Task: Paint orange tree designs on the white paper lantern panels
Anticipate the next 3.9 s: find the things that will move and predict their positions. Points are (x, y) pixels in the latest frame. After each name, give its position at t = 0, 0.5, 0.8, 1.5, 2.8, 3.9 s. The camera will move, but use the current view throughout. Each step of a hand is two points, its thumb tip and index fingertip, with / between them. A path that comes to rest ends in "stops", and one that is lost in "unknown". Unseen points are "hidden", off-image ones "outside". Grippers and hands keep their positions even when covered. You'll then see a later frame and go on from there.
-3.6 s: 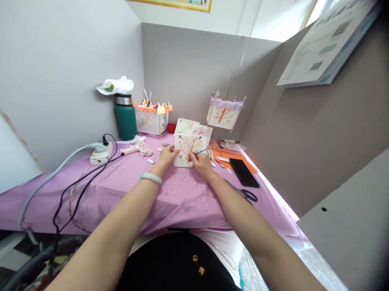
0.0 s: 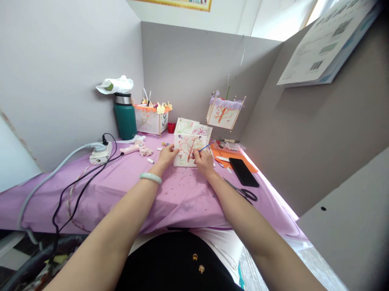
thin blue paintbrush: (204, 148) (204, 146) (206, 149) (202, 158) (204, 155) (208, 151)
right hand: (194, 150)/(192, 155) (196, 149)/(193, 154) (199, 148)/(196, 151) (198, 149)/(194, 148) (206, 147)/(205, 143) (206, 147)/(207, 145)

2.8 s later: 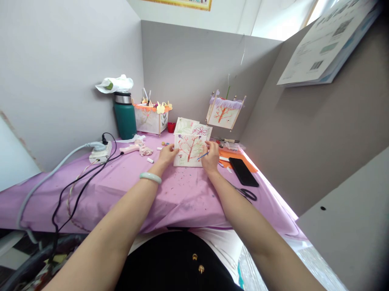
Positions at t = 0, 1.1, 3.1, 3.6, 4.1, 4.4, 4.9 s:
left hand: (178, 150)/(178, 150) (178, 150)/(179, 147) (171, 142)/(174, 152) (172, 140)/(175, 149) stops
right hand: (206, 147)/(205, 142) (206, 146)/(207, 145) (201, 155)/(200, 154) (200, 154)/(199, 153) (199, 151)/(199, 151) (199, 150)/(199, 152) (203, 147)/(201, 150)

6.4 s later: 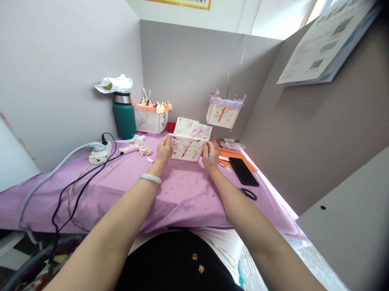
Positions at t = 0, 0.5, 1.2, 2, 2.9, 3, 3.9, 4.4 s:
thin blue paintbrush: (209, 154) (210, 158) (211, 158) (211, 158) (204, 155) (204, 154) (201, 157) (200, 159)
left hand: (171, 135)/(173, 142) (169, 135)/(174, 136) (169, 135)/(172, 135) (168, 134)/(169, 143) (171, 144)/(171, 150) (171, 143)/(171, 150) (172, 156)/(171, 154) (170, 159)/(169, 155)
right hand: (205, 145)/(203, 145) (206, 145)/(203, 142) (206, 144)/(203, 140) (206, 144)/(201, 148) (198, 150)/(199, 156) (198, 150)/(199, 156) (197, 158)/(197, 157) (197, 160)/(197, 159)

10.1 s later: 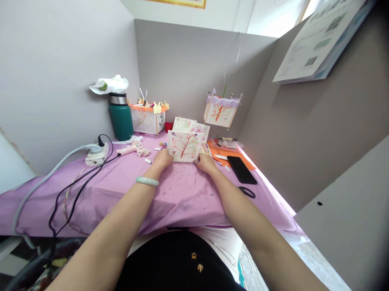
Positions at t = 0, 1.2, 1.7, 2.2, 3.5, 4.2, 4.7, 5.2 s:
thin blue paintbrush: (198, 159) (199, 158) (200, 155) (201, 154) (207, 157) (208, 154) (204, 153) (200, 154)
left hand: (172, 157)/(169, 155) (174, 152)/(169, 152) (173, 141)/(171, 149) (170, 140)/(171, 150) (168, 137)/(165, 150) (167, 137)/(165, 149) (169, 138)/(168, 149) (171, 142)/(172, 151)
right hand: (194, 160)/(197, 159) (194, 160)/(196, 158) (194, 153)/(197, 154) (197, 150)/(198, 153) (203, 144)/(199, 150) (203, 144)/(197, 153) (200, 145)/(198, 151) (195, 151)/(197, 155)

